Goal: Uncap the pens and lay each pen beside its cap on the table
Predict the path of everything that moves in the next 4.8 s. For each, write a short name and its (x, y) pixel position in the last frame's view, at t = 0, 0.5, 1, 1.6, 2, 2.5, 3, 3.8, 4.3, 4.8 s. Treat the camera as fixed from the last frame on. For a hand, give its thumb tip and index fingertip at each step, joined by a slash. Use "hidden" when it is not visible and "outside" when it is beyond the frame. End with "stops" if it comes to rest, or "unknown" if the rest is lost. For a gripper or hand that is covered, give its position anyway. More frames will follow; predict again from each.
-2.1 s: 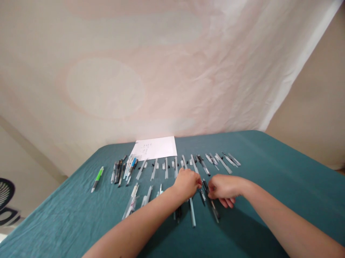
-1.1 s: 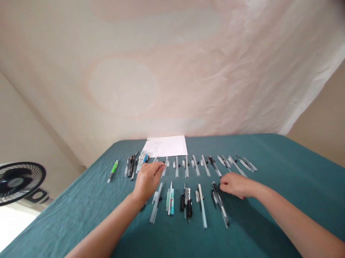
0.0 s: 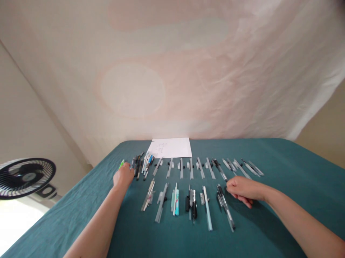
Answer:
gray translucent pen barrel: (131, 164) (153, 152) (194, 194) (195, 200) (191, 192) (191, 194) (188, 194) (187, 192) (183, 187) (186, 190)
black ink refill: hidden hidden hidden hidden hidden hidden hidden hidden (192, 188) (197, 194)
clear pen grip section with metal tip: hidden hidden (209, 198) (210, 205) (207, 194) (206, 197) (206, 197) (207, 196) (206, 190) (211, 185)
left hand: (133, 168)/(131, 167) (147, 161)/(149, 153) (184, 197)/(192, 190) (184, 200)/(185, 201) (183, 190)/(178, 202) (183, 192)/(179, 203) (182, 193)/(182, 196) (180, 191)/(182, 194) (178, 188)/(181, 187) (180, 188)/(182, 190)
right hand: (231, 192)/(235, 197) (228, 173)/(234, 182) (214, 202)/(214, 211) (219, 206)/(223, 218) (214, 198)/(217, 207) (214, 200)/(213, 207) (214, 202)/(212, 205) (215, 201)/(211, 204) (218, 195)/(211, 193) (219, 193)/(213, 190)

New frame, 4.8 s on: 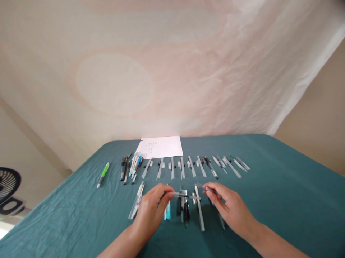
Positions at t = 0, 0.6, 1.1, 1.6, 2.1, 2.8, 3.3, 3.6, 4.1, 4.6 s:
gray translucent pen barrel: (177, 194) (173, 191) (181, 195) (181, 198) (180, 200) (181, 201) (181, 201) (181, 201) (182, 200) (191, 202)
black ink refill: (189, 197) (217, 192) (237, 201) (237, 201) (237, 201) (237, 217) (236, 214) stops
clear pen grip section with metal tip: (202, 186) (207, 189) (229, 191) (241, 187) (228, 190) (231, 191) (233, 191) (235, 194) (231, 191) (233, 190)
left hand: (170, 193)/(173, 194) (170, 190)/(171, 189) (177, 196)/(178, 194) (178, 197)/(181, 197) (177, 199)/(180, 198) (178, 200)/(182, 200) (179, 200)/(182, 201) (178, 200)/(182, 200) (177, 199)/(181, 199) (186, 198)/(191, 199)
right hand: (211, 194)/(205, 191) (216, 195)/(217, 201) (236, 194)/(241, 200) (246, 189)/(245, 194) (235, 192)/(236, 195) (225, 188)/(230, 193) (229, 197)/(231, 192) (237, 200)/(232, 192) (230, 196)/(229, 190) (231, 192)/(231, 189)

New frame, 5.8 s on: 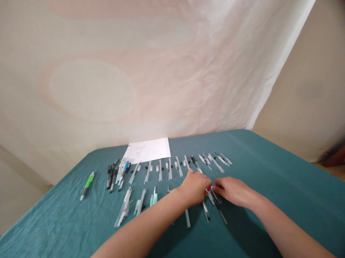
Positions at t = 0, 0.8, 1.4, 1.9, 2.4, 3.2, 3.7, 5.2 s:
clear pen with black grip: hidden hidden hidden hidden hidden (105, 173) (163, 176) (200, 174)
left hand: (207, 193)/(208, 191) (186, 177)/(186, 177) (115, 169)/(114, 169) (122, 169)/(119, 169) (118, 171)/(117, 173) (118, 176)/(116, 178) (164, 175)/(164, 177) (201, 175)/(201, 176)
right hand: (214, 187)/(221, 194) (213, 185)/(222, 193) (211, 179)/(220, 187) (210, 179)/(220, 188) (210, 180)/(220, 188) (210, 180)/(219, 188) (202, 182)/(200, 187) (201, 182)/(197, 179)

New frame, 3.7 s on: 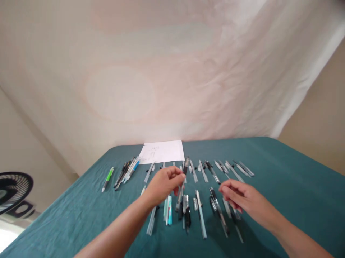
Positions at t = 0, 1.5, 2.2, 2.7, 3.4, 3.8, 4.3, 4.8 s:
clear pen with black grip: (183, 178) (217, 181) (231, 187) (229, 185) (226, 182) (221, 179) (221, 174) (221, 176)
dark clear pen cap: (187, 164) hidden (246, 186) (247, 196) (245, 200) (244, 203) stops
left hand: (184, 177)/(184, 180) (224, 182)/(223, 183) (229, 188)/(229, 181) (234, 211)/(238, 213) (213, 174)/(215, 176) (212, 171)/(208, 178) (210, 168)/(205, 177) (209, 168)/(205, 175)
right hand: (224, 190)/(221, 194) (224, 190)/(218, 185) (238, 192)/(242, 197) (242, 199)/(252, 206) (234, 188)/(233, 199) (231, 183)/(231, 193) (232, 180)/(231, 184) (230, 183)/(229, 185)

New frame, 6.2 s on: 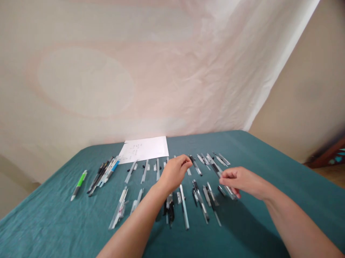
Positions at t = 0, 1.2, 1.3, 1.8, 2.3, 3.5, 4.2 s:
clear pen with black grip: (224, 180) (232, 204) stops
left hand: (191, 164)/(192, 168) (205, 180)/(204, 181) (206, 179)/(203, 181) (210, 182)/(211, 184) (208, 186)/(210, 188) (206, 185)/(207, 186) (204, 184)/(205, 186)
right hand: (220, 182)/(224, 187) (216, 183)/(216, 178) (210, 183)/(210, 179) (226, 183)/(227, 184) (232, 193)/(228, 189) (236, 185)/(232, 184) (230, 187)/(229, 187)

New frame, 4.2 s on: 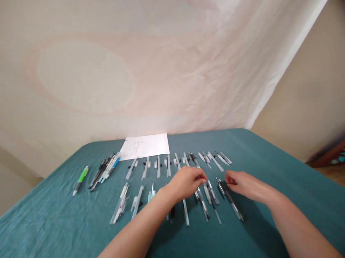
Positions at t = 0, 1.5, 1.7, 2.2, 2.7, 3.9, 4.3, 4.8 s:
white pen with clear cap: hidden hidden hidden hidden hidden hidden (104, 171) (110, 165)
left hand: (205, 182)/(206, 184) (204, 182)/(205, 184) (209, 185)/(210, 185) (227, 199)/(220, 193) (227, 199)/(219, 192) (131, 160)/(133, 159) (103, 168)/(103, 169) (110, 167)/(107, 170)
right hand: (231, 185)/(230, 184) (236, 203)/(242, 208) (233, 187)/(231, 184) (232, 188)/(230, 188) (232, 191)/(229, 190) (228, 179)/(235, 186) stops

